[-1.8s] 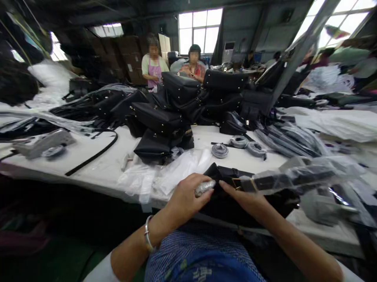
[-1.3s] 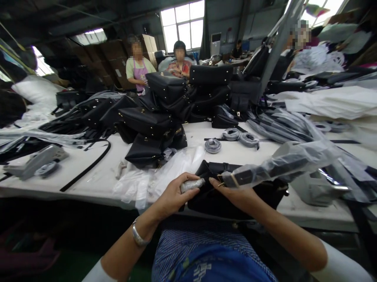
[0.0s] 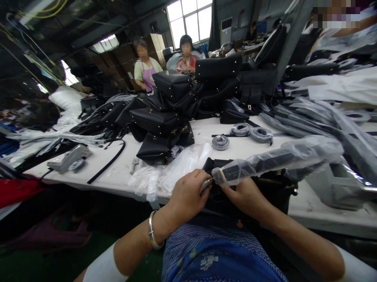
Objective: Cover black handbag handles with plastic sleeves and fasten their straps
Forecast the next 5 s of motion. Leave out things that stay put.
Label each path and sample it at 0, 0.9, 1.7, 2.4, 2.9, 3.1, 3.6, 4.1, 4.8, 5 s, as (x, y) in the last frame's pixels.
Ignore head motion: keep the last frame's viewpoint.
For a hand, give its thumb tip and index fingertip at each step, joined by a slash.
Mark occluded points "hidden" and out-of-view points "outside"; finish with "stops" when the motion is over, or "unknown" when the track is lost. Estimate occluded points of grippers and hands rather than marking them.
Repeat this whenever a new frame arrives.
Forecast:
black handbag with plastic-sleeved handle: (247, 190) (242, 188) (242, 190) (237, 189) (232, 184) (235, 183) (237, 179) (236, 178) (214, 182) (215, 182)
small silver tool: (206, 185) hidden (205, 182) (202, 182) hidden hidden hidden (213, 179) (137, 161) (134, 159)
left hand: (208, 186)/(211, 182) (213, 187)/(218, 183) (209, 184)/(209, 176) (205, 184)/(206, 177) (208, 187)/(212, 183) (209, 187)/(213, 183) (213, 183)/(216, 181) (213, 180)/(216, 174) (142, 159)/(140, 155) (135, 160)/(134, 156)

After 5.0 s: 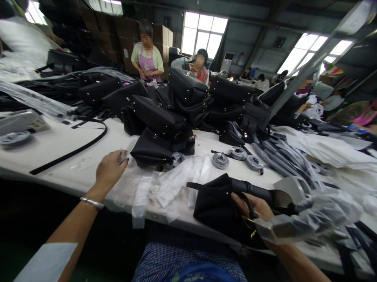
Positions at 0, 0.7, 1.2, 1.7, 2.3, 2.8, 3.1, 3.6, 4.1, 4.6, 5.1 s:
black handbag with plastic-sleeved handle: (236, 211) (244, 212) (253, 215) (247, 219) (241, 217) (239, 219) (240, 216) (241, 217) (243, 217) (239, 215) (239, 215)
small silver tool: (123, 156) (125, 165) stops
left hand: (126, 158)/(125, 152) (224, 197)/(227, 198) (224, 199)/(228, 199) (227, 203)/(225, 197) (224, 200)/(224, 198) (223, 206)/(223, 203) (224, 198)/(229, 197) (227, 200)/(230, 199) (224, 198)/(227, 195) stops
right hand: (231, 194)/(229, 205) (235, 199)/(226, 196) (234, 210)/(228, 204) unknown

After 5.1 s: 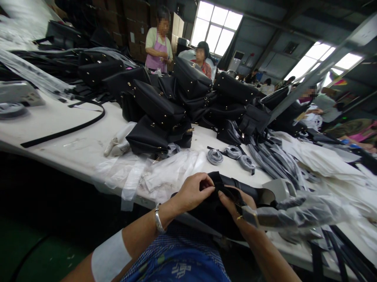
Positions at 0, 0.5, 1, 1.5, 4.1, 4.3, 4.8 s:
black handbag with plastic-sleeved handle: (225, 206) (227, 206) (228, 206) (228, 207) (235, 199) (228, 202) (226, 203)
left hand: (214, 188)/(214, 188) (217, 190)/(214, 189) (216, 192)/(215, 191) (218, 195)/(216, 193) (216, 195)/(213, 195) (218, 193)/(215, 192) (217, 191)/(216, 191)
right hand: (219, 192)/(219, 188) (221, 193)/(220, 195) (220, 195)/(220, 198) (224, 195)/(223, 198) (220, 201)/(217, 198) (221, 204)/(218, 200) (220, 198)/(219, 200)

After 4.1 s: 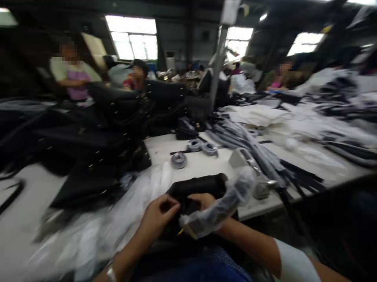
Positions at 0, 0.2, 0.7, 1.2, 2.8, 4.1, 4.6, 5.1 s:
black handbag with plastic-sleeved handle: (197, 200) (191, 208) (189, 211) (189, 210) (190, 212) (188, 219) (214, 241) (223, 242)
left hand: (178, 208)/(177, 210) (178, 206)/(177, 206) (177, 204)/(177, 205) (176, 203)/(177, 204) (172, 206)/(174, 204) (189, 200)/(192, 180) (218, 224)/(215, 212) (220, 226)/(214, 215)
right hand: (184, 213)/(182, 210) (185, 215)/(183, 212) (184, 208)/(186, 209) (184, 206)/(188, 211) (180, 202)/(182, 202) (198, 194)/(199, 194) (221, 224)/(208, 217) (226, 228)/(211, 218)

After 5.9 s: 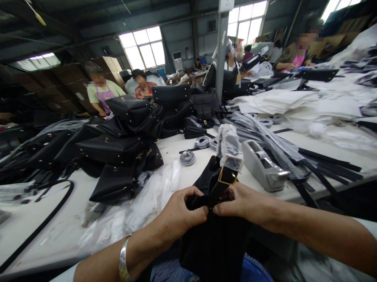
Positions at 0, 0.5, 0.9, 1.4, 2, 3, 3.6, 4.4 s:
black handbag with plastic-sleeved handle: (214, 223) (212, 224) (213, 223) (210, 222) (210, 223) (208, 225) (207, 224) (204, 227)
left hand: (211, 211)/(206, 205) (208, 213)/(206, 207) (209, 215)/(206, 209) (207, 214)/(205, 211) (206, 215)/(204, 210) (206, 219)/(203, 213) (204, 225)/(202, 215) (202, 222)/(199, 215)
right hand: (213, 213)/(209, 209) (212, 214)/(205, 210) (211, 218)/(204, 213) (209, 214)/(198, 205) (209, 218)/(202, 209) (206, 217)/(206, 215) (204, 215)/(206, 213) (204, 222)/(206, 218)

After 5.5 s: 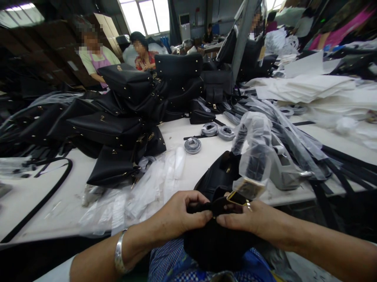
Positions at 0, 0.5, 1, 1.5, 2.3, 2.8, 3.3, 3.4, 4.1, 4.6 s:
black handbag with plastic-sleeved handle: (217, 219) (217, 220) (217, 217) (222, 197) (221, 196) (226, 197) (224, 197) (225, 197) (217, 194) (218, 191)
left hand: (215, 214)/(212, 211) (213, 218)/(212, 212) (213, 216)/(211, 208) (215, 180)/(213, 171) (239, 170)/(237, 153) (237, 159)/(234, 151) (233, 148)/(228, 147) (231, 146)/(225, 143) (229, 152)/(230, 138) (219, 155)/(214, 135)
right hand: (218, 218)/(213, 208) (219, 215)/(220, 213) (216, 210)/(215, 209) unknown

